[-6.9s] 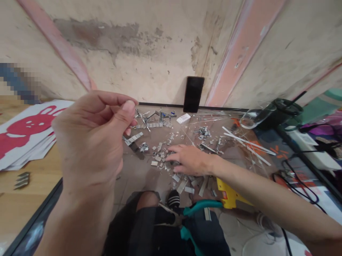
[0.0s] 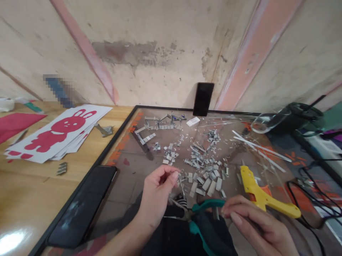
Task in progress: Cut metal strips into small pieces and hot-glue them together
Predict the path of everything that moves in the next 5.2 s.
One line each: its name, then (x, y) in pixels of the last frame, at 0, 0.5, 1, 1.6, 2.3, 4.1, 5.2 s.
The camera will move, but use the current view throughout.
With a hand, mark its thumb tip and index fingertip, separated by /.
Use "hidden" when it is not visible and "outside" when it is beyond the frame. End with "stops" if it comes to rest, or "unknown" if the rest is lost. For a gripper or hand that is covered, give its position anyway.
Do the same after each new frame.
thin metal cross: (182, 185) (158, 174) (154, 174) (150, 171) stops
left hand: (177, 172)/(179, 173) (156, 165)/(156, 166) (153, 166)/(152, 168) (148, 163)/(148, 164) (146, 163)/(146, 161) unknown
right hand: (232, 215)/(227, 220) (229, 215)/(224, 222) (227, 215)/(222, 222) (226, 214)/(222, 221) (227, 216)/(220, 220) (260, 232)/(230, 231) (274, 243)/(246, 251)

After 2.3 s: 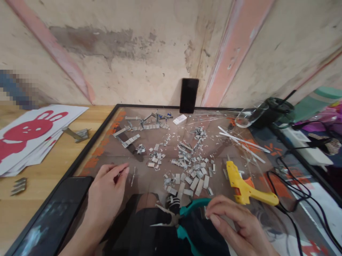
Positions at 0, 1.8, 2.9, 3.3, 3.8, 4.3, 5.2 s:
teal-handled pliers: (181, 220) (181, 220) (181, 220) (181, 220) (181, 220) (181, 220) (218, 218)
right hand: (213, 217)/(207, 222) (244, 234)/(216, 236) (257, 249)/outside (218, 254)/outside (210, 225)/(204, 227) (208, 220)/(199, 213) (215, 253)/outside

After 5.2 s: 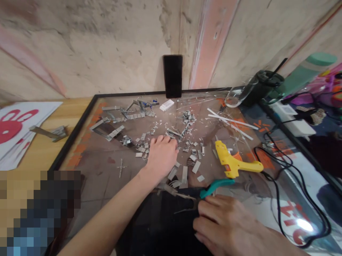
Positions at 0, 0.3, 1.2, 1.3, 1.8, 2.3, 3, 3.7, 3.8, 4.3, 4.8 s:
teal-handled pliers: (203, 198) (205, 196) (227, 185) (229, 184) (204, 205) stops
left hand: (177, 148)/(176, 149) (166, 146)/(168, 140) (176, 153)/(174, 153) (175, 153)/(173, 154) (155, 155)/(157, 153) (151, 165)/(159, 165) (169, 178)/(168, 173) (168, 173)/(168, 173) (162, 173)/(165, 172) (162, 172)/(160, 171) (172, 169)/(174, 164)
right hand: (201, 227)/(206, 236) (202, 223)/(204, 231) (189, 203)/(191, 206) (191, 203)/(192, 207) (193, 173)/(192, 175) (184, 157)/(181, 155) (181, 156)/(177, 156) (181, 156)/(171, 158) (179, 159)/(167, 161) (182, 171)/(179, 168) (191, 159)/(186, 155)

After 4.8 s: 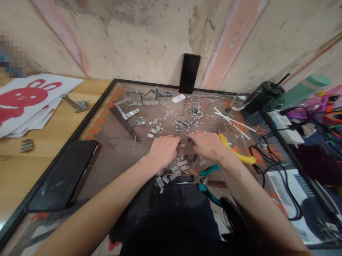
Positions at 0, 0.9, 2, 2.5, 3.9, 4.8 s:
left hand: (177, 151)/(180, 147) (175, 152)/(174, 154) (42, 224)/outside outside (159, 146)/(158, 144) (168, 139)/(169, 142)
right hand: (195, 144)/(191, 142) (186, 150)/(183, 152) (172, 148)/(174, 155) (167, 158)/(170, 161) (209, 119)/(206, 126) (202, 122)/(199, 129)

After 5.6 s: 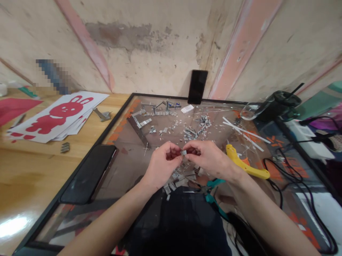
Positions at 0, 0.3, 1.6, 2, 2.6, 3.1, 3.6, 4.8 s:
left hand: (183, 158)/(181, 153) (182, 158)/(180, 154) (190, 141)/(187, 138) (186, 133)/(185, 136) (187, 137)/(186, 139) (191, 155)/(192, 151) (187, 150)/(187, 148) (187, 140)/(186, 144)
right hand: (191, 155)/(182, 155) (188, 160)/(178, 158) (205, 134)/(200, 134) (201, 137)/(197, 136) (193, 144)/(189, 142) (219, 135)/(215, 134) (217, 134)/(212, 130) (206, 141)/(201, 142)

